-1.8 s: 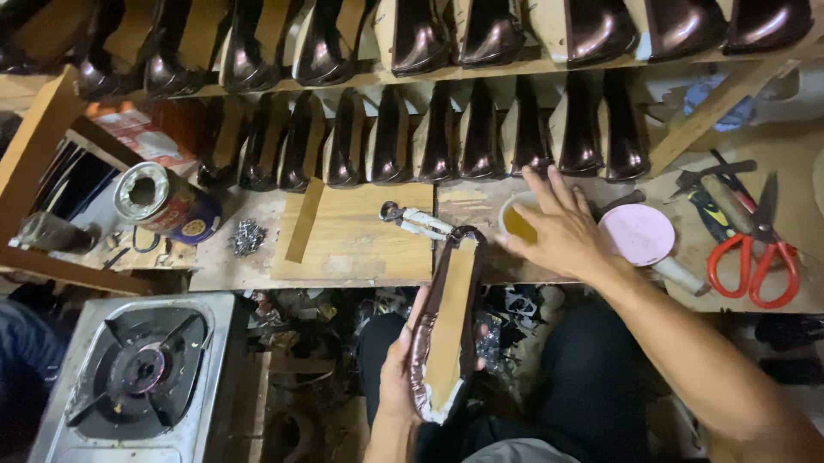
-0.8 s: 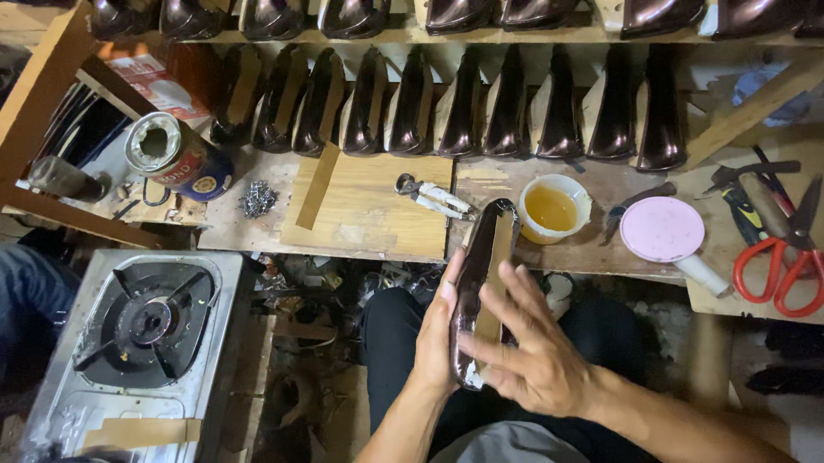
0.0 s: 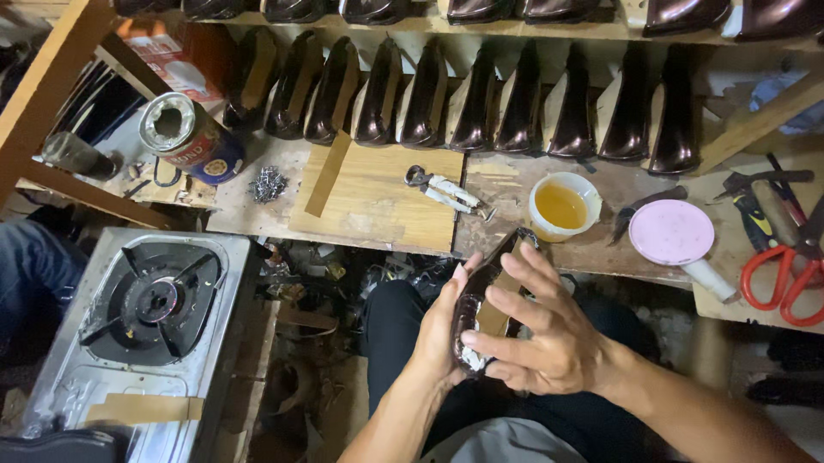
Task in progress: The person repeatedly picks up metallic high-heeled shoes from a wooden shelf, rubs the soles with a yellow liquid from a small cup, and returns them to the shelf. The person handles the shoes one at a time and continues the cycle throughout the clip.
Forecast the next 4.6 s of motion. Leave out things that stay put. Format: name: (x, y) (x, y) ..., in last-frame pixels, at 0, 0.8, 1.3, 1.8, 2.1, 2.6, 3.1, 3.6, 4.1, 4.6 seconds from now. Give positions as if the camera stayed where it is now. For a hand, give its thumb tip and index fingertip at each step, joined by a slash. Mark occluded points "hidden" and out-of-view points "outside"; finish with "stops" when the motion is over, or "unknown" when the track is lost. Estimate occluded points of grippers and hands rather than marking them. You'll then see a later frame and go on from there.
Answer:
metallic dark purple shoe on a last: (492, 301) (490, 299) (485, 288) (481, 283) (479, 284) (479, 285) (444, 285) (450, 301) (477, 301) (475, 299)
left hand: (454, 271)/(484, 254) (448, 266)/(485, 254) (436, 260)/(471, 245) (443, 264)/(465, 236) (442, 273)/(456, 236) (446, 290)/(455, 243) (404, 290)/(413, 256) (407, 291)/(425, 253) (441, 290)/(453, 251) (446, 290)/(453, 252)
right hand: (490, 380)/(466, 352) (489, 386)/(470, 360) (491, 380)/(471, 354) (492, 390)/(474, 362) (495, 395)/(476, 366) (495, 380)/(474, 354) (527, 244)/(535, 221) (543, 235)/(541, 242) (492, 327)/(468, 284) (481, 379)/(461, 359)

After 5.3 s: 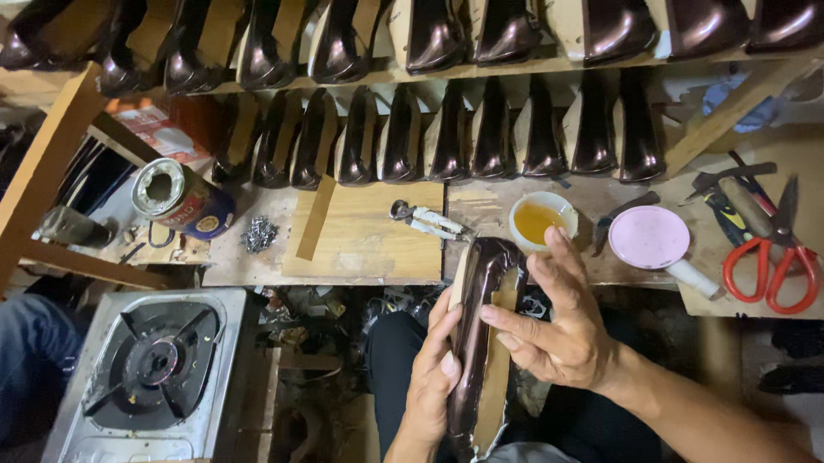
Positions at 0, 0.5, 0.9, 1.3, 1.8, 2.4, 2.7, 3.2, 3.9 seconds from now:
metallic dark purple shoe on a last: (484, 347) (475, 345) (453, 347) (460, 346) (463, 345) (464, 346) (449, 349) (456, 350) (468, 338)
left hand: (450, 363)/(462, 309) (445, 363)/(457, 309) (413, 348)/(440, 297) (427, 356)/(441, 303) (436, 357)/(444, 308) (437, 359)/(445, 308) (404, 343)/(440, 297) (415, 336)/(445, 295) (437, 320)/(450, 286)
right hand: (499, 332)/(485, 315) (514, 318)/(496, 298) (531, 254)/(544, 245) (520, 283)/(511, 258) (477, 306)/(468, 275) (494, 292)/(485, 265) (517, 286)/(501, 257) (496, 298)/(483, 262) (480, 343)/(466, 315)

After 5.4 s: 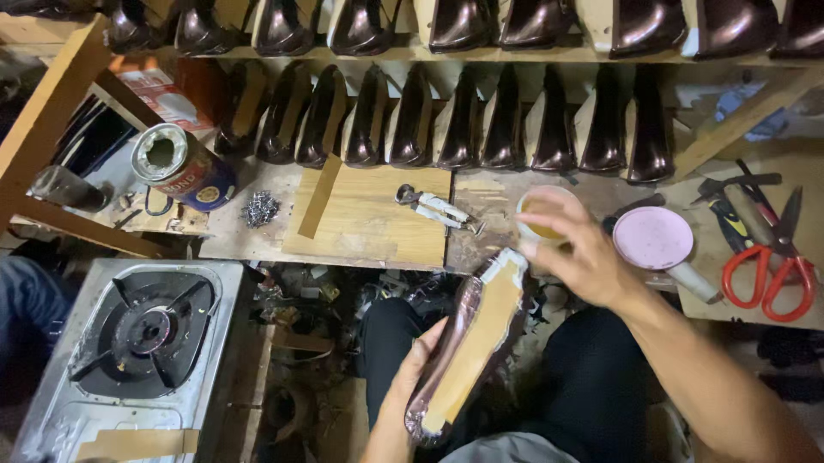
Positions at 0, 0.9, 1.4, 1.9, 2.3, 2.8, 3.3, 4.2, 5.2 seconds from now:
metallic dark purple shoe on a last: (469, 343) (467, 293) (470, 305) (461, 313) (460, 331) (460, 331) (453, 318) (451, 311) (451, 267)
left hand: (416, 336)/(473, 311) (438, 301)/(446, 257) (440, 303)/(454, 267) (424, 319)/(444, 273) (423, 337)/(447, 287) (417, 347)/(451, 290) (417, 326)/(442, 273) (428, 318)/(430, 277) (440, 284)/(411, 247)
right hand: (525, 262)/(519, 224) (474, 374)/(453, 342) (508, 389)/(479, 386) (480, 386)/(460, 351) (525, 248)/(520, 244) (540, 237)/(543, 241) (480, 358)/(462, 336) (467, 363)/(466, 315) (474, 360)/(512, 282)

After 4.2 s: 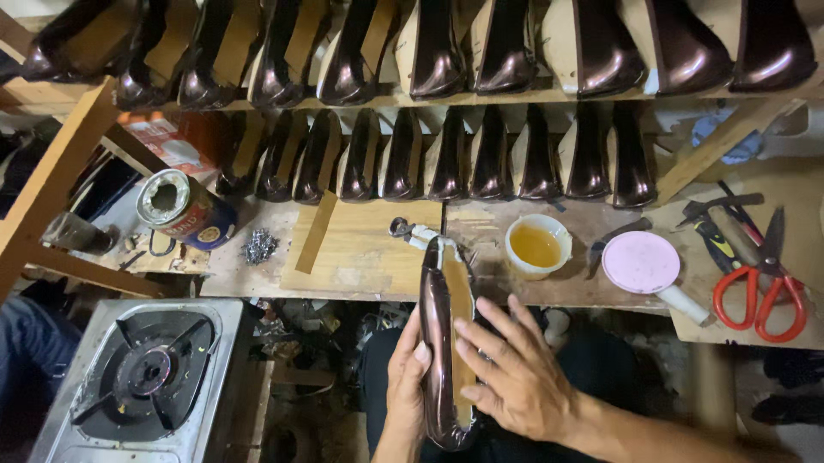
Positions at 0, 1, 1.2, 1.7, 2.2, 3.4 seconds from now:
metallic dark purple shoe on a last: (448, 341) (446, 297) (452, 293) (472, 296) (483, 293) (431, 46)
left hand: (424, 349)/(427, 307) (435, 315)/(406, 277) (433, 310)/(413, 271) (439, 308)/(431, 274) (393, 247)/(395, 228) (390, 239)/(383, 231)
right hand: (464, 394)/(462, 345) (473, 391)/(507, 309) (486, 382)/(517, 302) (504, 384)/(532, 308) (528, 378)/(549, 301) (464, 164)/(549, 36)

